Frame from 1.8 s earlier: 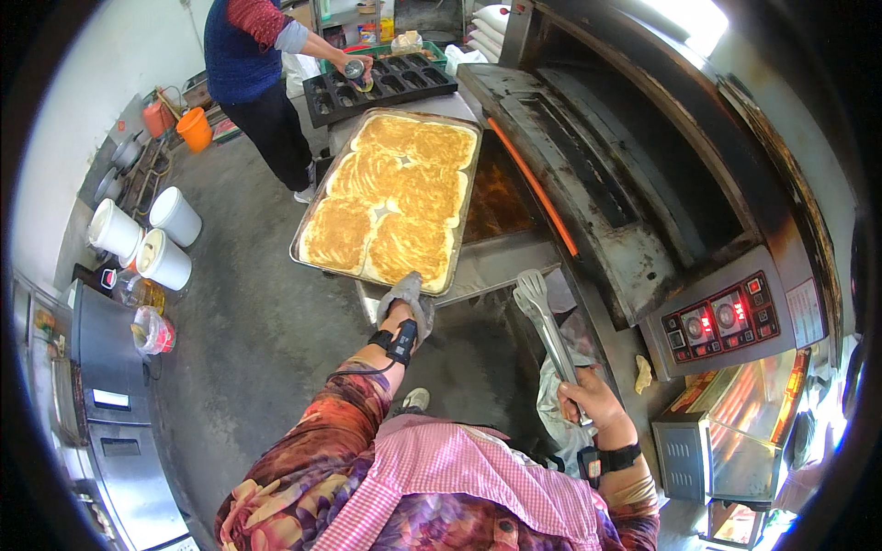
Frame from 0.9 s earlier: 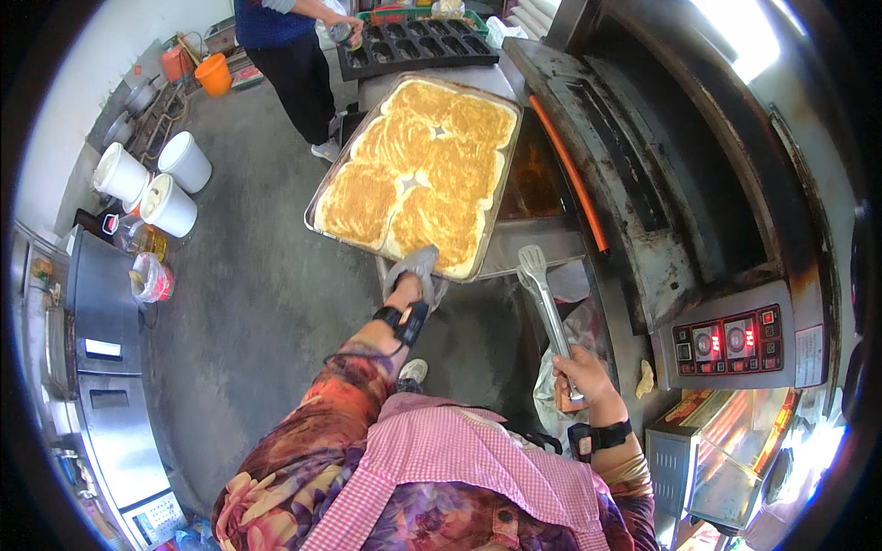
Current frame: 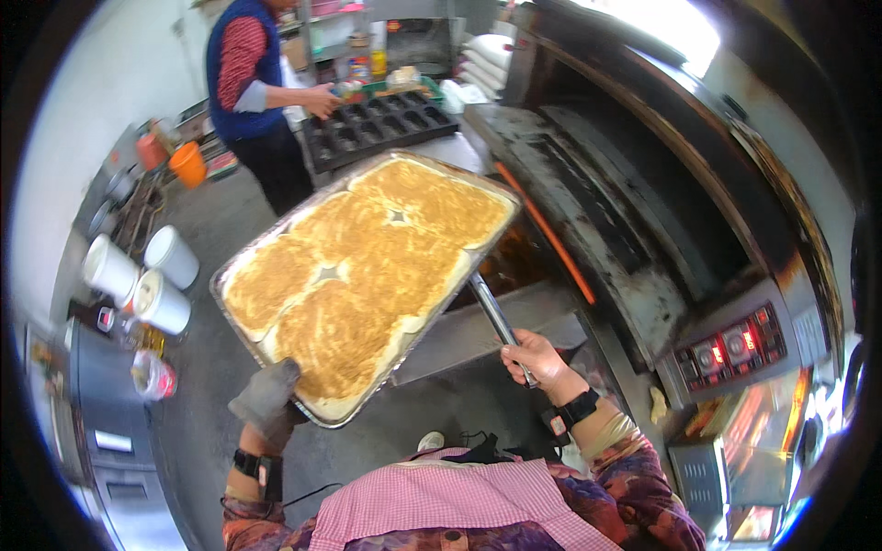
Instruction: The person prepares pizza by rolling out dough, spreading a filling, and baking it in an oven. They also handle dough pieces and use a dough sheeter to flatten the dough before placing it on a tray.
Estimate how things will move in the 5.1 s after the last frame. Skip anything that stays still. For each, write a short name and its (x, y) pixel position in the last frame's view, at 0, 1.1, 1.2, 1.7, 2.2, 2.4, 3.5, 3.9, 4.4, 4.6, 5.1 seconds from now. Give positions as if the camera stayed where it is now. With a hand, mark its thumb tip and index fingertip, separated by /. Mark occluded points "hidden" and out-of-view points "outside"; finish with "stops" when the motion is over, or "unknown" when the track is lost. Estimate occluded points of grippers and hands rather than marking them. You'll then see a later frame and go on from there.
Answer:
baking tray of flatbread with golden spread: (361, 273) (689, 239) (697, 234) (707, 213) (707, 222) (707, 222) hidden hidden hidden hidden hidden
metal tongs: (496, 317) (710, 352) (710, 361) (701, 425) (696, 423) (704, 409) hidden hidden hidden hidden hidden
grey oven cloth: (269, 395) (656, 268) (672, 252) (706, 226) (670, 230) (573, 296) (697, 208) (682, 236) (635, 336) (648, 337) (643, 365)
oven door with orange handle: (586, 214) (586, 214) (586, 214) (586, 214) (586, 214) (586, 214) (647, 180) (645, 195) stops
left hand: (294, 360)/(310, 352) (677, 251)/(667, 245) (691, 243)/(680, 239) (723, 224)/(717, 226) (687, 227)/(683, 231) (609, 285)/(606, 292) (702, 189)/(703, 200) (697, 214)/(699, 229) (655, 317)/(656, 333) (643, 310)/(643, 320) (574, 372)/(576, 376)
right hand: (504, 349)/(500, 342) (704, 370)/(700, 376) (706, 390)/(702, 393) (688, 452)/(686, 456) (685, 434)/(680, 439) (695, 411)/(691, 415) unknown

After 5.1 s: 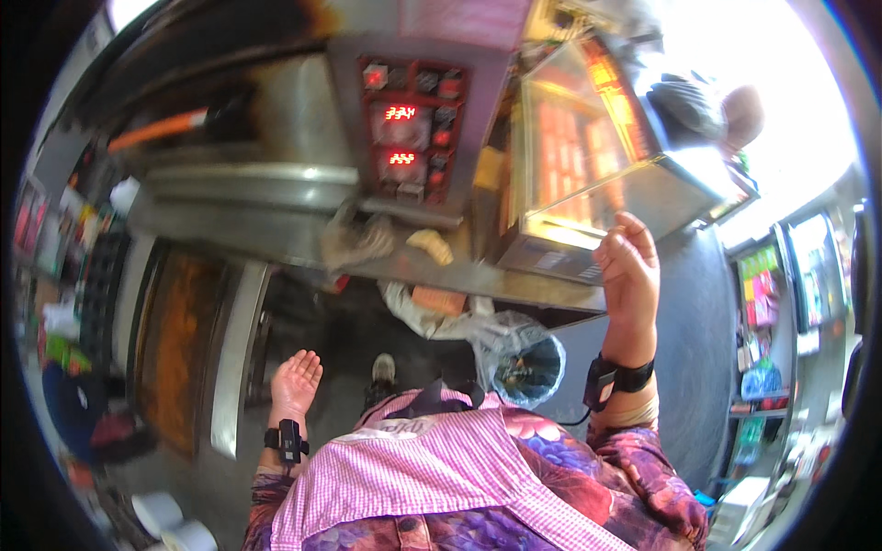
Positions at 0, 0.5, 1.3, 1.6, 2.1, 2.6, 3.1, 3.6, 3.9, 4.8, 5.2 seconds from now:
left hand: (288, 359)/(300, 354) (309, 531)/(311, 519) outside outside outside unknown
right hand: (615, 242)/(616, 216) (440, 338)/(421, 313) outside unknown

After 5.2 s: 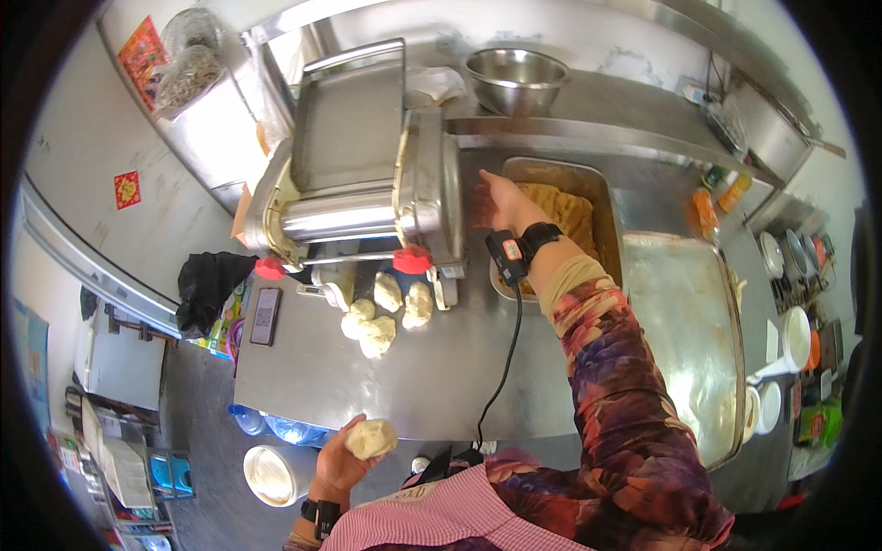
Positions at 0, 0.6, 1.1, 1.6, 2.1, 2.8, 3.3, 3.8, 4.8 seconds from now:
piece of white dough: (371, 438) (369, 431) (363, 353) (447, 329) (437, 344) (365, 259) (370, 189) (376, 182) (381, 266)
left hand: (346, 430)/(363, 416) (346, 433)/(355, 415) (348, 360)/(356, 335) (446, 352)/(462, 329) (410, 378)/(431, 345) (282, 275)/(293, 255) (298, 196)/(310, 186) (312, 201)/(316, 196) (339, 283)/(347, 266)
right hand: (479, 169)/(471, 189) (468, 165)/(449, 181) (484, 239)/(477, 211) (455, 377)/(466, 335) (422, 383)/(431, 354) (344, 281)/(351, 260) (385, 186)/(380, 177) (377, 237)/(362, 224) (384, 277)/(387, 262)

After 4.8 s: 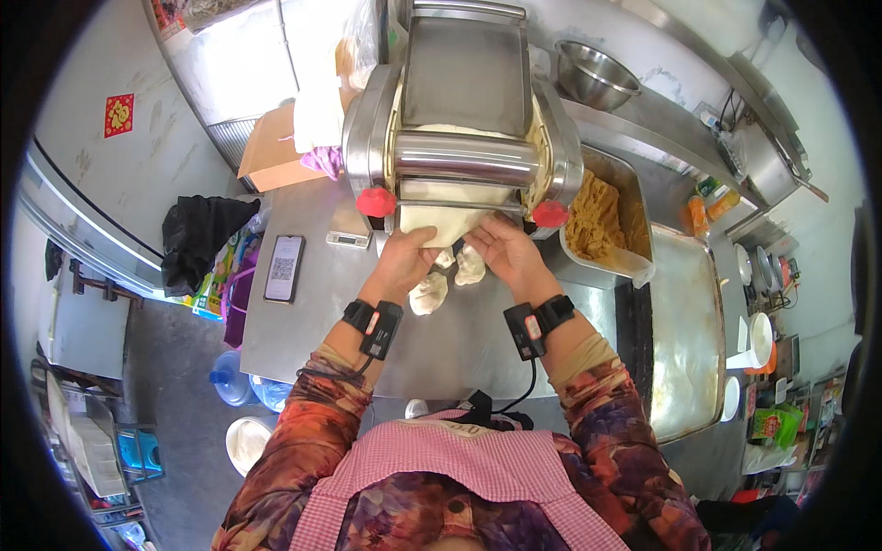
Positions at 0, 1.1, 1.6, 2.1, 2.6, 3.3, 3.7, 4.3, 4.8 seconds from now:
piece of white dough: (444, 216) (470, 279) (654, 455) (722, 375) (673, 390) (671, 399) (676, 396) stops
left hand: (430, 227)/(436, 209) (441, 314)/(458, 301) (603, 448)/(614, 427) (692, 368)/(696, 362) (652, 424)/(665, 417) (659, 372)/(655, 368) (659, 374)/(657, 372) (653, 433)/(655, 429) (655, 438)/(667, 430)
right hand: (484, 225)/(479, 211) (520, 307)/(512, 266) (689, 465)/(673, 435) (730, 392)/(728, 376) (688, 425)/(681, 418) (689, 379)/(691, 373) (695, 370)/(695, 365) (687, 426)/(689, 414) (662, 439)/(664, 416)

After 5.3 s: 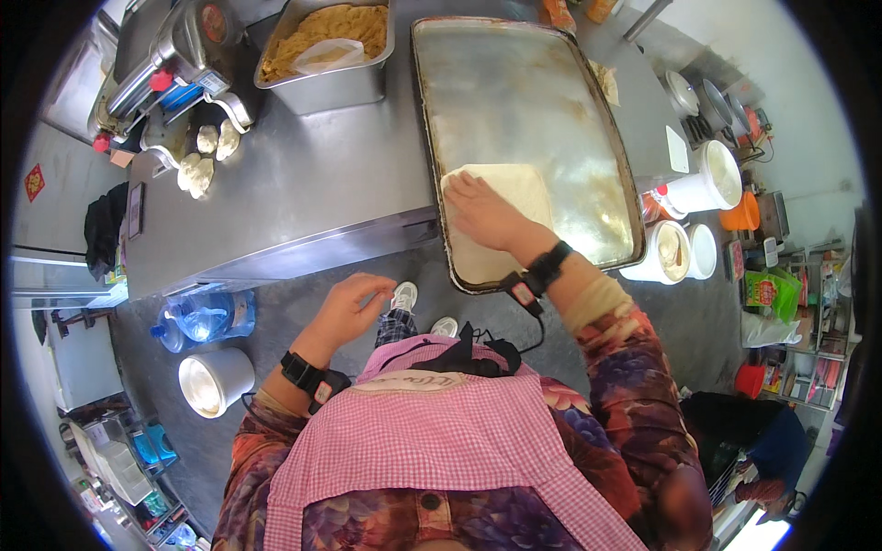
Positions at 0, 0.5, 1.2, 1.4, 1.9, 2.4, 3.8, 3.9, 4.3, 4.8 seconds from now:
piece of white dough: (227, 139) (227, 139) (227, 139) (227, 139) (230, 124) (238, 200) (155, 203) (149, 200) (141, 191) (124, 142)
left hand: (383, 298)/(391, 285) (365, 307)/(371, 299) (302, 265)/(306, 252) (250, 210)/(247, 196) (235, 139)/(236, 120) (235, 219)/(244, 200) (142, 195)/(158, 185) (134, 197)/(148, 183) (133, 187)/(138, 174) (115, 150)/(116, 133)
right hand: (456, 215)/(453, 196) (506, 204)/(512, 187) (481, 283)/(474, 274) (489, 254)/(483, 244) (359, 223)/(357, 211) (338, 248)/(336, 235) (149, 216)/(155, 189) (144, 204)/(153, 185) (132, 188)/(141, 171) (111, 142)/(122, 129)

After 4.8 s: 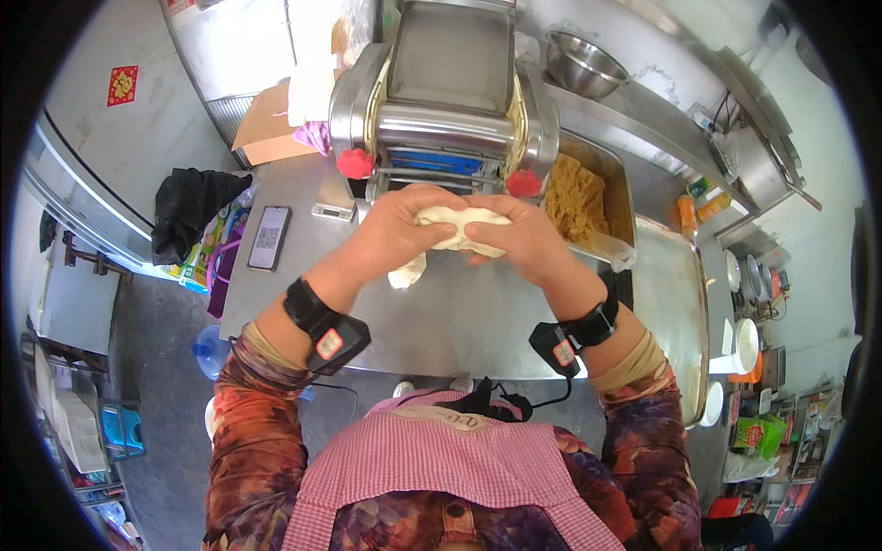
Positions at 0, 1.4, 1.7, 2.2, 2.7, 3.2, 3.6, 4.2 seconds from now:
piece of white dough: (462, 229) (484, 111) (450, 105) (438, 181) (436, 213) (455, 238) (583, 365) (702, 426)
left hand: (450, 231)/(461, 211) (466, 137)/(479, 103) (449, 204)/(461, 195) (420, 193)/(422, 182) (412, 249)/(419, 229) (433, 290)/(443, 266) (523, 378)/(518, 373) (684, 400)/(681, 393)
right hand: (471, 228)/(462, 208) (547, 206)/(537, 191) (534, 254)/(523, 240) (460, 210)/(457, 202) (467, 237)/(461, 208) (495, 279)/(483, 245) (592, 355)/(574, 329) (712, 424)/(708, 412)

